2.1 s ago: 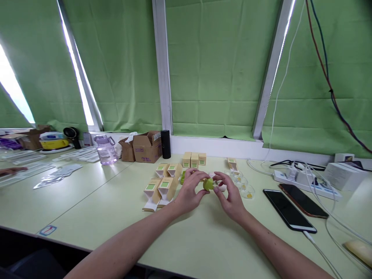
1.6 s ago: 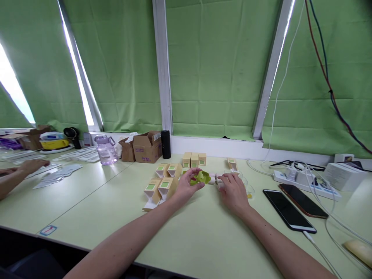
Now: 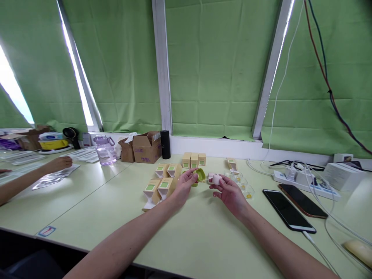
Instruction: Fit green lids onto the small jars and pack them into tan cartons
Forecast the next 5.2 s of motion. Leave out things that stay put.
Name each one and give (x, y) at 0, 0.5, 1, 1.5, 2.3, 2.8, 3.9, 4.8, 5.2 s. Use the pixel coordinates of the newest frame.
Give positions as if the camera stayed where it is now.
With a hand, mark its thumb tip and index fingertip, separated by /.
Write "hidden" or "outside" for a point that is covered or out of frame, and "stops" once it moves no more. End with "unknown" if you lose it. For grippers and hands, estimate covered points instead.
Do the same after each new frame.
green lid: (201, 175) (201, 176) (201, 177) (202, 178) (205, 180) (206, 182) (208, 180) (206, 183) (206, 183)
small white jar: (216, 179) (217, 181) (218, 185) (214, 179) (212, 183) (212, 184) stops
left hand: (199, 174)/(200, 170) (199, 175)/(201, 170) (201, 175)/(201, 172) (203, 177)/(202, 174) (208, 185)/(204, 177) (211, 187)/(204, 182) (208, 190)/(210, 175) (213, 186)/(214, 177) (212, 186)/(213, 177)
right hand: (220, 179)/(216, 178) (217, 184)/(216, 177) (214, 189)/(213, 183) (214, 182)/(214, 177) (210, 184)/(208, 182) (210, 184)/(208, 177) (211, 184)/(213, 183) (212, 191)/(208, 181) (212, 191)/(207, 182)

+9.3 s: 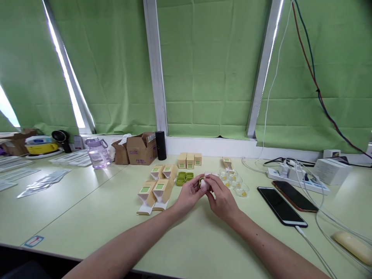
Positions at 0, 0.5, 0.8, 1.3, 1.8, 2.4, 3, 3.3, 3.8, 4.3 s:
green lid: (201, 184) (202, 183) (202, 181) (207, 179) (205, 184) (205, 182) (196, 176) (196, 177) (194, 175) (193, 173)
small white jar: (204, 185) (206, 183) (207, 182) (210, 182) hidden hidden (200, 179) (201, 179) (198, 177) (197, 175)
clear jar with yellow spot: (243, 191) (243, 191) (243, 191) (243, 191) (243, 191) (243, 191) (225, 192) (217, 193) (205, 194) (204, 196)
left hand: (209, 188)/(207, 174) (206, 189)/(207, 175) (205, 186)/(205, 173) (197, 183)/(198, 172) (201, 188)/(208, 178) (204, 186)/(205, 177) (197, 175)/(200, 182) (197, 175)/(200, 182) (195, 173)/(197, 180) (194, 173)/(196, 178)
right hand: (209, 189)/(203, 180) (208, 189)/(203, 177) (208, 188)/(209, 175) (212, 178)/(212, 175) (210, 179)/(208, 182) (214, 177)/(211, 188) (233, 185)/(235, 185) (239, 192)/(235, 188) (211, 195)/(208, 192) (214, 199)/(206, 184)

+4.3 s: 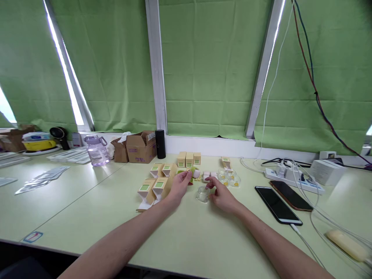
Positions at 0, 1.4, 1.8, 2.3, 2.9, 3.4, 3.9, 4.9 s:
green lid: (192, 171) (191, 171) (192, 171) (195, 173) (199, 176) (201, 178) (202, 181) (204, 179)
small white jar: (196, 174) (195, 173) (195, 173) (199, 176) (202, 181) (204, 182) hidden hidden
clear jar with yellow spot: (203, 194) (205, 184) (205, 181) (206, 180) (205, 184) stops
left hand: (193, 171)/(195, 176) (192, 170)/(194, 175) (193, 170)/(194, 176) (196, 172)/(197, 179) (199, 176)/(200, 177) (201, 179)/(200, 177) (202, 182)/(202, 182) (203, 187)/(199, 174)
right hand: (213, 197)/(205, 182) (204, 186)/(206, 178) (208, 189)/(208, 174) (210, 181)/(209, 175) (209, 185)/(206, 177) (208, 186)/(206, 178) (206, 188)/(205, 179) (207, 183)/(208, 175)

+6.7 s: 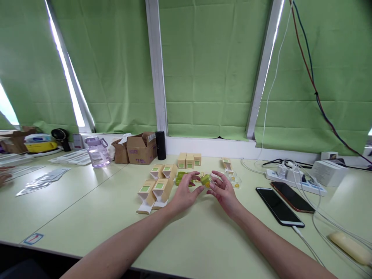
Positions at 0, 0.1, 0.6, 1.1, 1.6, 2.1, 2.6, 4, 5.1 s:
green lid: (206, 180) (205, 180) (203, 183) (199, 181) (204, 191) (206, 198) stops
clear jar with yellow spot: (209, 182) (209, 183) (207, 184) (205, 181) (205, 196) (207, 205) stops
tan carton with green label: (227, 164) (227, 164) (227, 164) (227, 164) (227, 164) (224, 163) (221, 163) (198, 158) (203, 173)
left hand: (203, 186)/(199, 174) (203, 187)/(200, 174) (205, 191)/(202, 175) (200, 189)/(200, 176) (207, 202)/(208, 188) (209, 209)/(208, 197) (205, 193)/(206, 188) (199, 166)/(199, 161) (198, 181)/(199, 167)
right hand: (211, 184)/(213, 173) (210, 184)/(213, 173) (206, 190)/(211, 173) (216, 182)/(214, 172) (231, 167)/(230, 165) (224, 166)/(225, 167) (224, 166)/(227, 168) (215, 178)/(207, 171) (217, 185)/(216, 170)

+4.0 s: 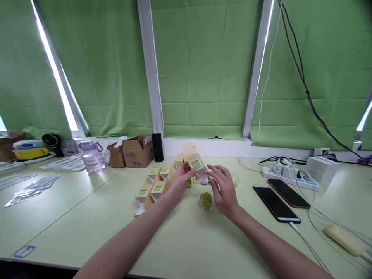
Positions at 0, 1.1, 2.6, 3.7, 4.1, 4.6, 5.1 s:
tan carton with green label: (194, 162) (199, 176) (202, 176) (201, 180) (202, 180) (205, 178) (205, 177)
left hand: (197, 168)/(196, 162) (196, 183)/(197, 169) (198, 179)/(194, 170) (201, 183)/(200, 174) (202, 184)/(200, 175) (204, 190)/(203, 171) (209, 195)/(203, 169)
right hand: (213, 180)/(205, 172) (215, 186)/(214, 172) (214, 182)/(207, 173) (209, 186)/(206, 175) (210, 185)/(207, 175) (213, 181)/(210, 173) (212, 181)/(210, 173)

